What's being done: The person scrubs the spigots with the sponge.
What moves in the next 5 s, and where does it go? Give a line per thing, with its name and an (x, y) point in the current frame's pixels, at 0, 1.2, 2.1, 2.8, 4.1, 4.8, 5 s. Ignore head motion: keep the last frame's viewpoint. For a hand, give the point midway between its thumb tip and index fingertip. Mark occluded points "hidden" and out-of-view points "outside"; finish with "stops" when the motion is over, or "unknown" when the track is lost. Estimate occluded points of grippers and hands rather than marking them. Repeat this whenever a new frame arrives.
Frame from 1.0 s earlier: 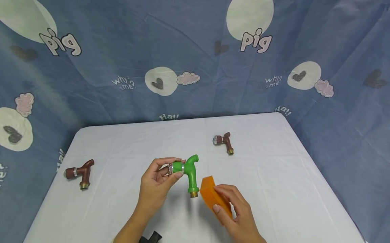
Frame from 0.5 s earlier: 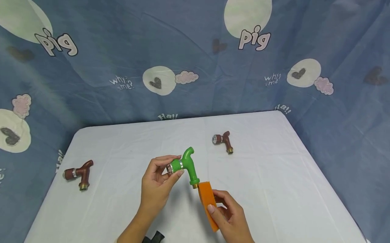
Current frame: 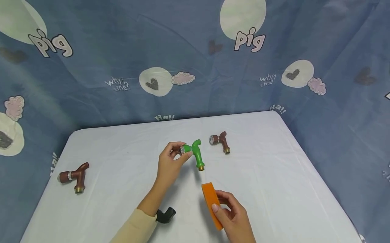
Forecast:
brown spigot: (79, 175) (79, 175) (79, 175) (78, 175) (175, 179) (180, 190) (176, 191)
orange sponge: (212, 205) (213, 208) (216, 202) (218, 201) (188, 199) (208, 180) (201, 186)
left hand: (184, 148) (183, 142) (71, 163) (64, 176) (166, 184) (171, 187) (172, 186)
right hand: (206, 196) (206, 199) (210, 195) (212, 194) (181, 200) (197, 182) (192, 187)

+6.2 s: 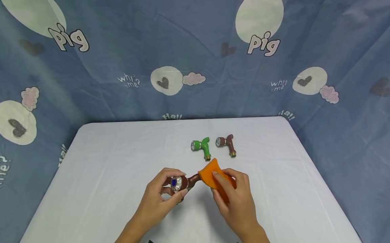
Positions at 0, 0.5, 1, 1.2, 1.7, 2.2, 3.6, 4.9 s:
brown spigot: (186, 184) (184, 183) (185, 180) (185, 179) (184, 178) (189, 176) (189, 189) (186, 178)
orange sponge: (217, 180) (207, 185) (218, 179) (216, 179) (208, 182) (213, 182) (208, 187) (218, 185)
left hand: (180, 182) (180, 182) (179, 184) (178, 182) (179, 180) (178, 179) (179, 181) (172, 174)
right hand: (206, 180) (199, 185) (208, 180) (204, 179) (198, 183) (204, 183) (200, 190) (210, 186)

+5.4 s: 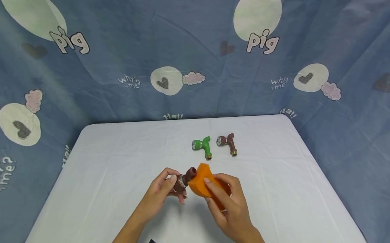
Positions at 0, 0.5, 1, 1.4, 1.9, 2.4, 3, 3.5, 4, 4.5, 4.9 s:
brown spigot: (187, 178) (183, 174) (192, 171) (185, 174) (189, 174) (190, 178) (185, 174) (186, 174) (185, 173) (186, 174) (181, 175)
orange sponge: (208, 186) (213, 188) (197, 190) (204, 192) (209, 185) (207, 186) (217, 187) (206, 185) (206, 185) (215, 186) (218, 184)
left hand: (174, 177) (169, 174) (174, 176) (170, 173) (177, 174) (183, 188) (177, 182) (178, 181) (178, 181) (177, 181) (173, 179)
right hand: (200, 189) (205, 189) (191, 197) (197, 196) (202, 188) (200, 189) (209, 188) (201, 187) (199, 187) (209, 188) (214, 185)

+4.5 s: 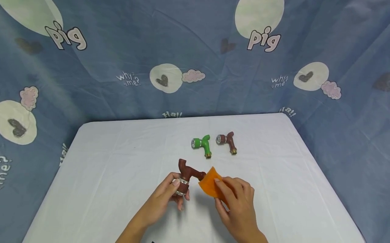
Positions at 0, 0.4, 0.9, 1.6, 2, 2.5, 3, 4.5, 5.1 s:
brown spigot: (186, 173) (181, 174) (185, 179) (181, 176) (180, 179) (181, 180) (180, 179) (175, 169) (179, 172)
orange sponge: (216, 186) (219, 183) (213, 185) (222, 185) (219, 186) (221, 185) (223, 190) (211, 204) (219, 188)
left hand: (177, 180) (173, 179) (176, 184) (173, 181) (175, 185) (176, 183) (175, 180) (169, 176) (171, 180)
right hand: (210, 187) (215, 184) (208, 186) (217, 186) (212, 186) (214, 183) (216, 187) (203, 203) (213, 188)

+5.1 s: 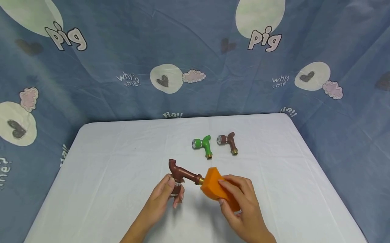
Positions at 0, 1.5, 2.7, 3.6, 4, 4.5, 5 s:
brown spigot: (179, 173) (197, 199) (191, 201) (186, 176) (179, 159) (182, 147) (182, 146)
orange sponge: (219, 189) (217, 191) (214, 203) (228, 189) (234, 192) stops
left hand: (172, 181) (183, 194) (181, 191) (175, 176) (169, 160) (171, 146) (173, 146)
right hand: (214, 189) (210, 180) (209, 193) (225, 180) (230, 182) stops

